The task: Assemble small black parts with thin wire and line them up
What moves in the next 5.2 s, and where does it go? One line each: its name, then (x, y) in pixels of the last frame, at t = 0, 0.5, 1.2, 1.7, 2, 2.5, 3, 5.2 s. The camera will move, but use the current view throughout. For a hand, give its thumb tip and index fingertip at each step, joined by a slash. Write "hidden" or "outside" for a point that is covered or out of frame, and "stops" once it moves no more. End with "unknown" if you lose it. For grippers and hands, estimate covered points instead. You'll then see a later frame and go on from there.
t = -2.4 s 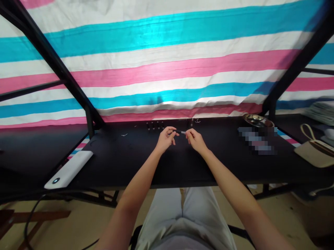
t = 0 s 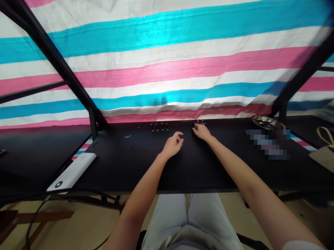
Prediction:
small black tube part: (167, 126) (167, 126) (167, 126) (167, 126) (167, 126) (172, 129) (176, 131) (181, 137)
small translucent tube: (167, 129) (167, 129) (167, 129) (167, 129) (170, 130) (176, 130) (182, 131) (187, 137)
left hand: (182, 141)/(184, 136) (182, 141)/(184, 137) (181, 140)/(182, 137) (180, 141)/(182, 138) (174, 137)/(173, 130) (170, 129)/(168, 122) (175, 131)/(175, 129) (177, 133)/(175, 143)
right hand: (193, 129)/(194, 130) (195, 130)/(196, 130) (196, 130)/(197, 130) (201, 137)/(201, 138) (201, 137)/(201, 138) (200, 135)/(199, 137) (195, 134)/(193, 134) (190, 139)/(189, 141)

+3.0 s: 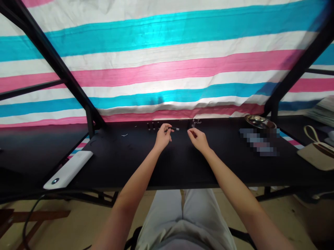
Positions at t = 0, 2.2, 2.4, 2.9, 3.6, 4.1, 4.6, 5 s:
small black tube part: (172, 129) (176, 135) (177, 136) (174, 135) (178, 140) (189, 128) stops
small translucent tube: (177, 129) (181, 135) (181, 136) (182, 134) (182, 140) (186, 135) (190, 132) (192, 129)
left hand: (171, 129)/(170, 127) (172, 131)/(170, 140) (175, 133)/(172, 139) (176, 135)/(173, 136) (178, 138)/(177, 140) (175, 138)/(176, 138) (173, 137)/(174, 137) (172, 137)/(174, 137)
right hand: (189, 132)/(188, 133) (184, 137)/(184, 138) (182, 138)/(181, 136) (185, 137)/(183, 136) (180, 142)/(178, 141) (189, 130)/(190, 131) (188, 129)/(189, 130) (192, 129)/(193, 130)

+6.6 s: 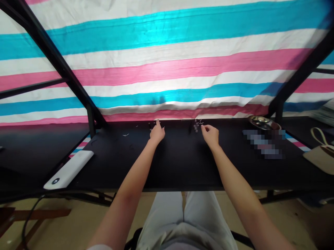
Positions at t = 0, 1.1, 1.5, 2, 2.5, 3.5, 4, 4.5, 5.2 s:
small black tube part: hidden (176, 131) (177, 132) (172, 132) (174, 135) (182, 134) (190, 131) stops
small translucent tube: hidden (182, 132) (183, 134) (182, 132) (183, 135) (199, 130) stops
left hand: (163, 128)/(159, 120) (175, 132)/(174, 130) (176, 134)/(176, 130) (172, 131)/(171, 128) (177, 134)/(175, 131) (185, 136)/(185, 134) (191, 135)/(189, 134) (191, 135)/(189, 133) (159, 126)/(156, 121)
right hand: (202, 126)/(202, 130) (185, 134)/(183, 136) (184, 135)/(184, 136) (185, 134)/(186, 134) (182, 137)/(181, 135) (199, 131)/(199, 132) (197, 133)/(197, 133) (196, 135)/(197, 134) (201, 130)/(200, 132)

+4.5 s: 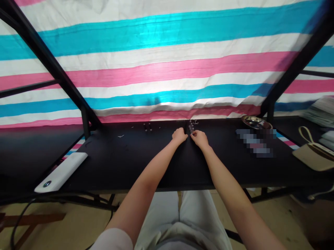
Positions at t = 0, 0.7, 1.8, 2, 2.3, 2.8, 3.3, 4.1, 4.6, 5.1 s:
small black tube part: (151, 127) hidden (169, 132) (171, 135) (172, 136) (172, 137) (172, 136) (168, 134) (170, 138) (172, 138)
small translucent tube: (151, 130) hidden (175, 133) (178, 135) hidden hidden hidden (176, 134) (177, 131) (177, 138)
left hand: (186, 136)/(184, 134) (154, 127)/(151, 122) (169, 135)/(167, 135) (171, 137)/(169, 137) (174, 139)/(171, 136) (174, 139)/(171, 136) (171, 136)/(170, 138) (166, 133)/(167, 138) (175, 138)/(172, 137) (174, 139)/(172, 137)
right hand: (191, 135)/(191, 135) (195, 130)/(194, 132) (178, 137)/(177, 133) (180, 136)/(178, 136) (180, 136)/(179, 139) (180, 135)/(179, 140) (180, 136)/(179, 140) (182, 135)/(180, 134) (183, 133)/(181, 132) (176, 140)/(175, 139)

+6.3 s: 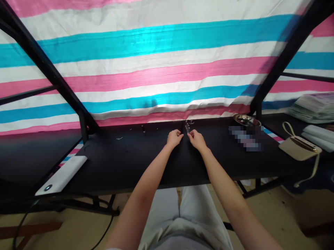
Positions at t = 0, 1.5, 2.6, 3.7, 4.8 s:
small black tube part: (144, 128) (140, 129) (170, 137) stops
small translucent tube: (144, 132) hidden (176, 138) (176, 139) (174, 139)
left hand: (183, 135)/(182, 135) (144, 130)/(140, 127) (171, 140)/(171, 138) (167, 137)/(169, 143) (172, 140)/(170, 138)
right hand: (188, 135)/(189, 135) (189, 131)/(189, 130) (178, 136)/(177, 141) (177, 139)/(175, 141) (175, 140)/(173, 139)

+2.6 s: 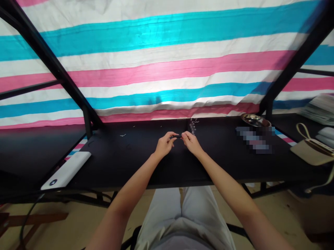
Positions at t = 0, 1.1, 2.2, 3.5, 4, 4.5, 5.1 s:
small black tube part: (175, 136) (176, 138) (174, 137) (187, 139) stops
small translucent tube: (182, 137) (181, 138) (179, 138) (195, 139) stops
left hand: (175, 139)/(176, 136) (172, 136)/(174, 141) (177, 138)/(175, 137) (175, 142)/(174, 144) (173, 140)/(172, 142) (161, 133)/(161, 137) (188, 140)/(189, 136)
right hand: (183, 134)/(182, 140) (182, 138)/(180, 140) (180, 139)/(178, 138) (195, 138)/(195, 139) (200, 137)/(200, 136) (207, 133)/(206, 135) (202, 138)/(200, 135)

